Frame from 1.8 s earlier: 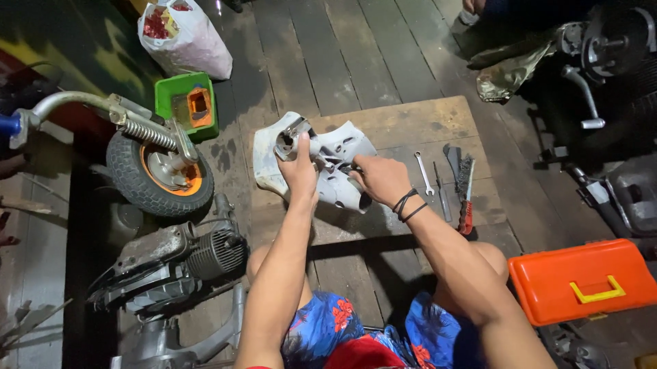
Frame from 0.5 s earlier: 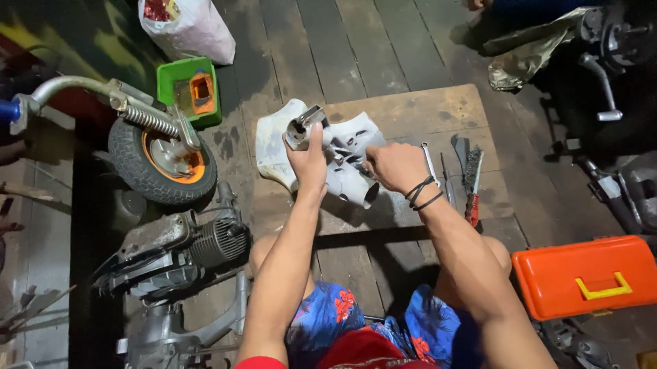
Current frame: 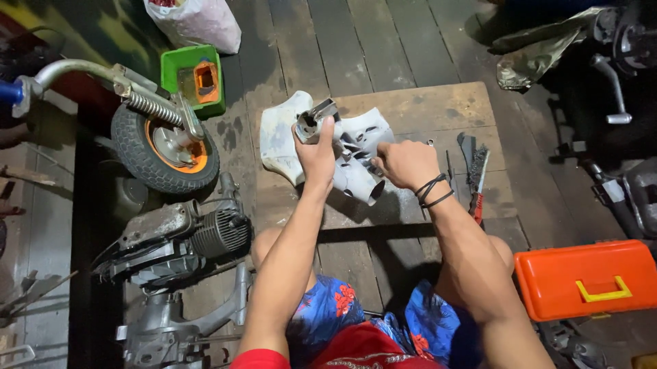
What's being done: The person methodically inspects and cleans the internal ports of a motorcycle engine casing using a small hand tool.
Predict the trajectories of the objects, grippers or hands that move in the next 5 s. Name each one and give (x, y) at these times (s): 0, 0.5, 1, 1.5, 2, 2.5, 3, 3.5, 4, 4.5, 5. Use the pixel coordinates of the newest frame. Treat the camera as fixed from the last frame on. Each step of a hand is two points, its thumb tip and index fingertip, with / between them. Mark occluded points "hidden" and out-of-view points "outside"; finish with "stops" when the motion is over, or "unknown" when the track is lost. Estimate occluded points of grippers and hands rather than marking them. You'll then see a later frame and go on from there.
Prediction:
grey metal casing: (349, 152) (349, 152) (349, 152) (348, 152) (347, 151) (345, 150) (343, 147) (341, 149) (335, 144) stops
small thin metal scraping tool: (369, 160) (372, 159) (372, 156) (376, 158) (365, 157) (361, 156) (369, 155) (391, 161) (363, 165) stops
left hand: (332, 116)/(315, 118) (335, 115)/(319, 119) (336, 116)/(320, 119) (333, 116)/(317, 118) (333, 116)/(316, 118) (329, 114)/(314, 117) (316, 109)/(301, 112) (310, 108)/(295, 108) (294, 102)/(282, 108) (296, 102)/(284, 108) (299, 102)/(291, 107)
right hand: (381, 159)/(384, 160) (385, 156)/(389, 159) (383, 153)/(391, 155) (387, 154)/(394, 156) (376, 159)/(381, 157) (376, 163)/(377, 164) (378, 158)/(378, 153) (397, 166)/(400, 160) (371, 167)/(374, 163) (368, 167)/(377, 173) (374, 171)/(376, 170)

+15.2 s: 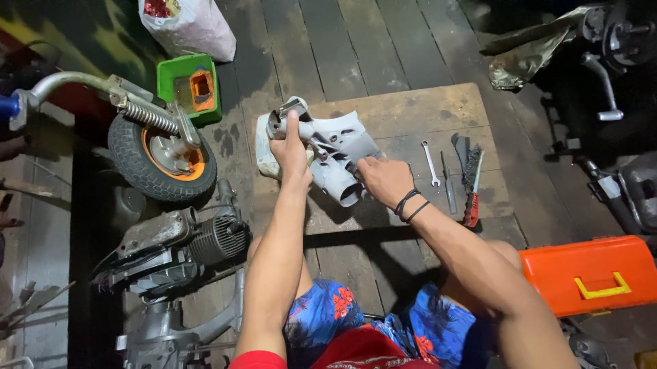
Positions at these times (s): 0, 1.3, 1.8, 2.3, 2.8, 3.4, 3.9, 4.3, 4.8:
small thin metal scraping tool: (352, 169) (356, 169) (355, 170) (354, 170) (352, 169) (358, 168) (360, 171) (399, 163) (428, 178)
right hand: (365, 169)/(368, 171) (365, 168)/(374, 171) (363, 171)/(370, 171) (358, 172)/(369, 167) (360, 171)/(366, 166) (364, 163)/(372, 166) (368, 167)/(378, 177) (404, 160)/(414, 166) (427, 178)/(430, 175)

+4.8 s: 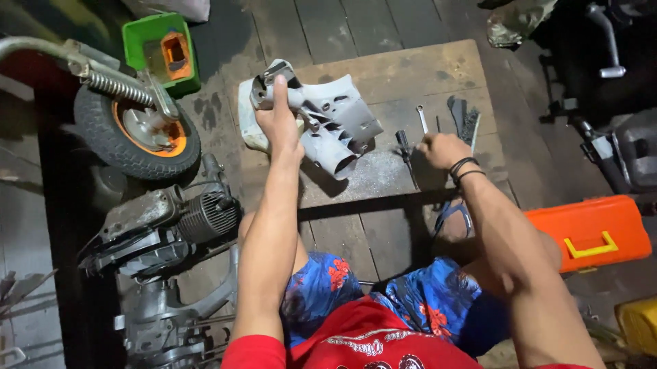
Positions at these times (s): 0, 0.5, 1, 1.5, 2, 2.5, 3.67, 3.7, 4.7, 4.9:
small thin metal scraping tool: (423, 147) (411, 140) stops
black-handled screwdriver: (407, 156) (407, 153) (427, 96) (393, 131) (380, 134) (380, 131) (382, 129) (384, 128) (374, 129) (372, 128)
left hand: (280, 75)/(271, 81) (282, 77)/(270, 81) (316, 83)/(282, 79) (321, 76)/(287, 73) (323, 78)/(292, 76) stops
right hand: (422, 147)/(425, 144) (418, 162)/(422, 167) (410, 117)/(416, 120) (373, 133)/(377, 134) (363, 135)/(368, 137) (363, 135)/(369, 137) (364, 129)/(370, 134) (366, 127)/(370, 132) (357, 132)/(368, 141) (359, 133)/(368, 139)

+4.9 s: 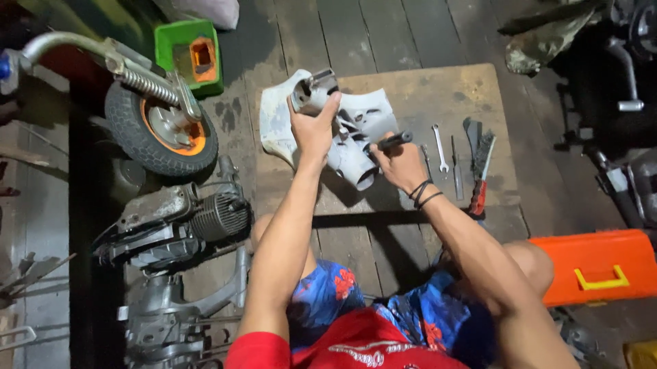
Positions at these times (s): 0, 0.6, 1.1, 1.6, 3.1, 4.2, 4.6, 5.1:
grey metal casing: (348, 129) (342, 129) (354, 140) (366, 145) (376, 136) (368, 140) (366, 147) (364, 148)
black-handled screwdriver: (388, 142) (410, 146) (414, 161) (426, 164) (455, 134) (487, 145) (487, 154) (478, 155)
left hand: (343, 93)/(313, 90) (333, 97)/(309, 93) (316, 91)/(306, 97) (328, 93)/(314, 102) (364, 133)/(364, 130) (342, 131)/(349, 127) (345, 139)/(355, 130) (339, 141)/(346, 132)
right hand: (375, 146)/(384, 153) (392, 134)/(397, 127) (393, 147)/(401, 149) (404, 143)/(409, 152) (424, 115)/(428, 123) (460, 123)/(452, 125) (460, 130)/(451, 129) (451, 132)/(443, 130)

